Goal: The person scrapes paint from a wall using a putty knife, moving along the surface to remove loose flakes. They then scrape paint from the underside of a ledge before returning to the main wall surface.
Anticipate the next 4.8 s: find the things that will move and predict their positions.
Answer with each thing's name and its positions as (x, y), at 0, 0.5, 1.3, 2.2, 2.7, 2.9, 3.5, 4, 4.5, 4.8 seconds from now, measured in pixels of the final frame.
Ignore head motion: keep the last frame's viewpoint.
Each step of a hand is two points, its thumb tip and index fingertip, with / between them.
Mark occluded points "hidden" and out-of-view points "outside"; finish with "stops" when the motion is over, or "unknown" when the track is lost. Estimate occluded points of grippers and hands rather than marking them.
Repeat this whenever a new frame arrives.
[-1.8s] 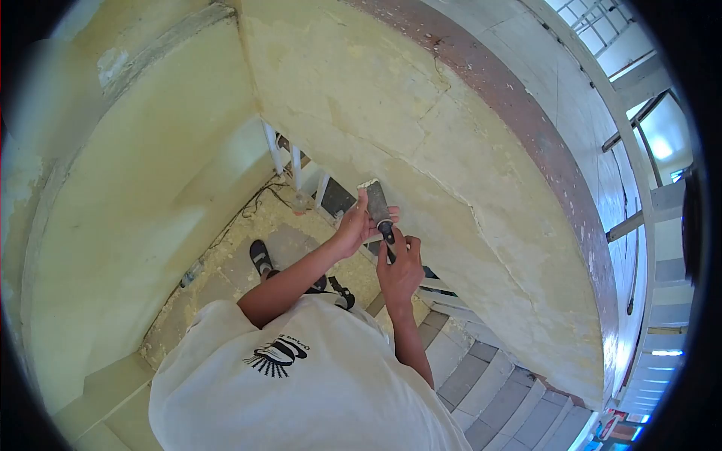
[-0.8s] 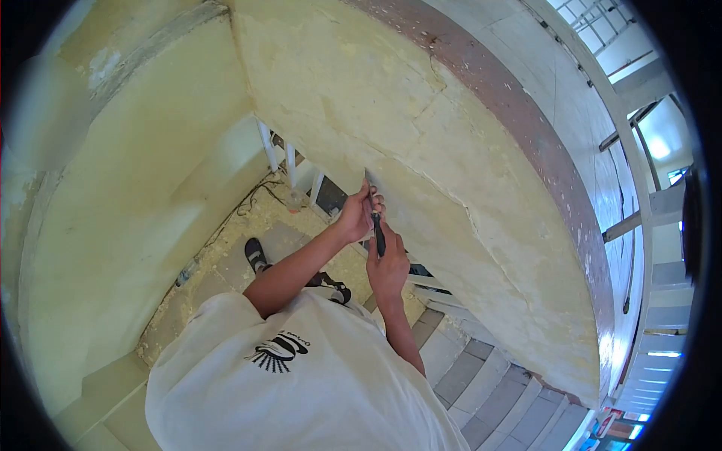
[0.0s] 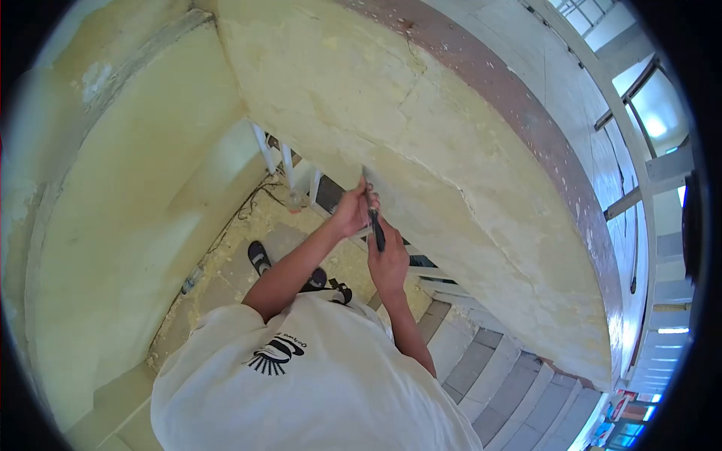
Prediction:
putty knife with black handle: (372, 209) (376, 211) (369, 208) (381, 231) (377, 225) (378, 225) (387, 220) (391, 227) stops
left hand: (361, 175)/(370, 188) (367, 179)/(374, 192) (359, 176)/(366, 189) (393, 217)/(389, 225) (387, 212)/(383, 216) (390, 208)/(389, 212) (404, 205)/(393, 214) (408, 212)/(400, 221) (409, 210)/(399, 219) (414, 209)/(406, 219)
right hand: (374, 237)/(382, 217) (374, 236)/(384, 216) (370, 235)/(378, 215) (356, 245)/(357, 251) (358, 235)/(359, 240) (358, 234)/(357, 239) (364, 230)/(365, 236) (371, 235)/(370, 244) stops

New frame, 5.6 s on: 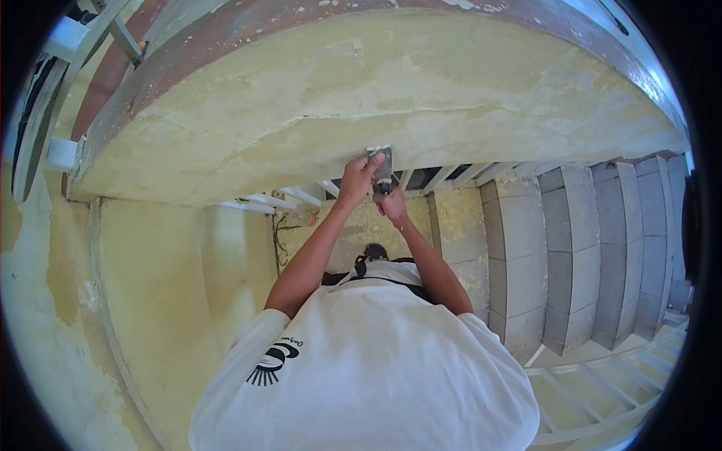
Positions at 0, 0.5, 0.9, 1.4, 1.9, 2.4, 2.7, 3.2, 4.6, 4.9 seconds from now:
putty knife with black handle: (382, 175) (388, 172) (401, 180) (414, 175) (415, 174) (412, 181) (417, 190) (418, 180) (415, 179) (416, 174)
left hand: (382, 154)/(380, 171) (386, 152)/(384, 169) (404, 161)/(396, 176) (418, 157)/(407, 173) (420, 158)/(413, 172) (414, 161)/(406, 173) (421, 177)/(416, 170) (412, 158)/(419, 163) (408, 156)/(415, 160) (411, 151)/(416, 155)
right hand: (377, 199)/(379, 203) (382, 200)/(386, 205) (392, 204)/(394, 213) (403, 202)/(406, 209) (407, 201)/(410, 209) (400, 203)/(404, 210) (411, 205)/(418, 206) (410, 200)/(414, 211) (409, 198)/(411, 207) (410, 193)/(413, 203)

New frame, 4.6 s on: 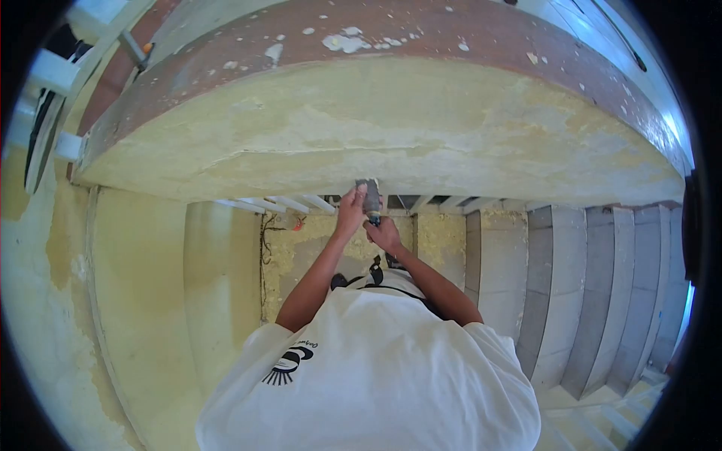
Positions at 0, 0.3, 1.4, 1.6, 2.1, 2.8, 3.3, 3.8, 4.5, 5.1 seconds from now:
putty knife with black handle: (372, 206) (372, 203) (413, 215) (410, 214) (412, 213) (421, 208) (420, 208) (413, 206) stops
left hand: (362, 185)/(373, 188) (364, 181)/(373, 184) (412, 197)/(407, 203) (411, 195)/(407, 200) (410, 195)/(404, 204) (421, 189)/(414, 200) (415, 191)/(414, 200) (409, 191)/(406, 201) stops
right hand: (366, 223)/(368, 232) (366, 219)/(370, 229) (402, 227)/(404, 238) (401, 226)/(403, 237) (402, 223)/(404, 234) (409, 221)/(412, 232) (412, 221)/(417, 232) (406, 225)/(409, 237) stops

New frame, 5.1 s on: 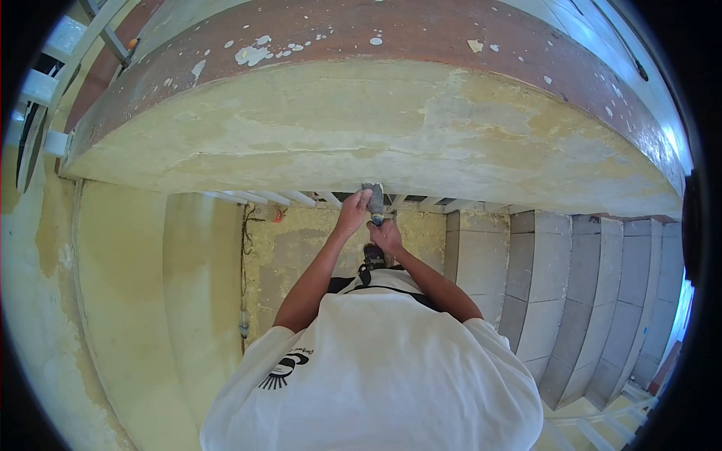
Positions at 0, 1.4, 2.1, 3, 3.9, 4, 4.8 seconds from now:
putty knife with black handle: (376, 210) (378, 206) (379, 202) (496, 228) (465, 205) (466, 204) (483, 204)
left hand: (369, 191)/(370, 198) (373, 186)/(369, 196) (376, 184)/(371, 191) (369, 212)/(374, 204) (441, 23)/outside (448, 29)/outside (444, 42)/(434, 7)
right hand: (368, 225)/(375, 237) (368, 222)/(372, 236) (371, 214)/(376, 229) (490, 237)/(506, 228) (443, 219)/(467, 207) (445, 217)/(467, 206) (458, 217)/(476, 207)

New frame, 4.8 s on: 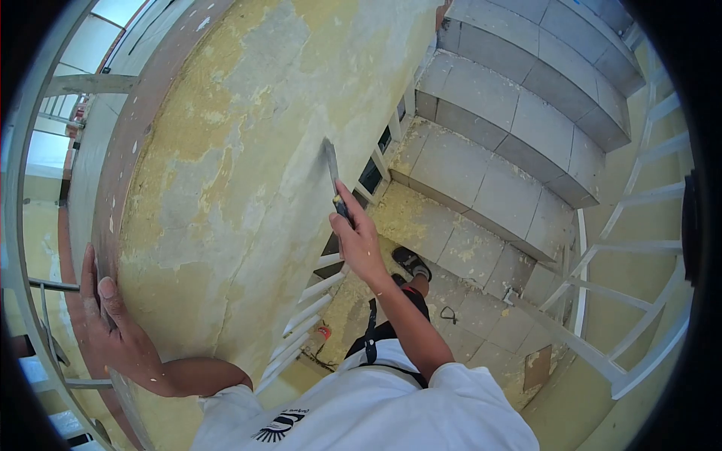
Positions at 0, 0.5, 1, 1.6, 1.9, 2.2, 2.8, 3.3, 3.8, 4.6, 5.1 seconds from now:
putty knife with black handle: (336, 186) (338, 176) (341, 182) (359, 163) (374, 155) (397, 120) (396, 118) (351, 124) (349, 109) (344, 92) (340, 104)
left hand: (98, 280)/(89, 253) (105, 286)/(90, 257) (101, 286)/(90, 256) (106, 290)/(90, 260) (106, 282)/(91, 257) (98, 277)/(87, 251) (88, 262)/(82, 244) (84, 236)/(70, 213) (80, 215)/(77, 207) (80, 223)/(75, 216) unknown
right hand: (335, 224)/(339, 194) (334, 218)/(338, 190) (341, 216)/(344, 187) (356, 187)/(360, 166) (371, 173)/(371, 158) (398, 128)/(397, 118) (404, 121)/(399, 116) (359, 150)/(360, 115) (363, 136)/(356, 97) (354, 121)/(346, 82) (351, 128)/(344, 86)

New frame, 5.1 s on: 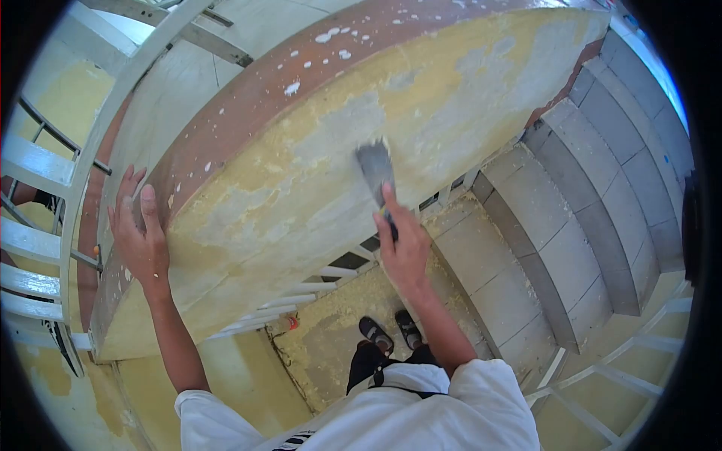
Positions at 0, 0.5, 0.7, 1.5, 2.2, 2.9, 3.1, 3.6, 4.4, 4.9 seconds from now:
putty knife with black handle: (381, 192) (377, 197) (382, 200) (382, 195) (405, 146) (381, 207) (384, 212) (385, 211) (406, 180) (407, 173)
right hand: (380, 213)/(391, 182) (375, 220)/(385, 188) (376, 224)/(390, 193) (377, 220)/(391, 186) (397, 176)/(411, 148) (382, 223)/(396, 203) (384, 226)/(396, 206) (382, 224)/(393, 201) (402, 194)/(401, 199) (403, 182)/(400, 201)

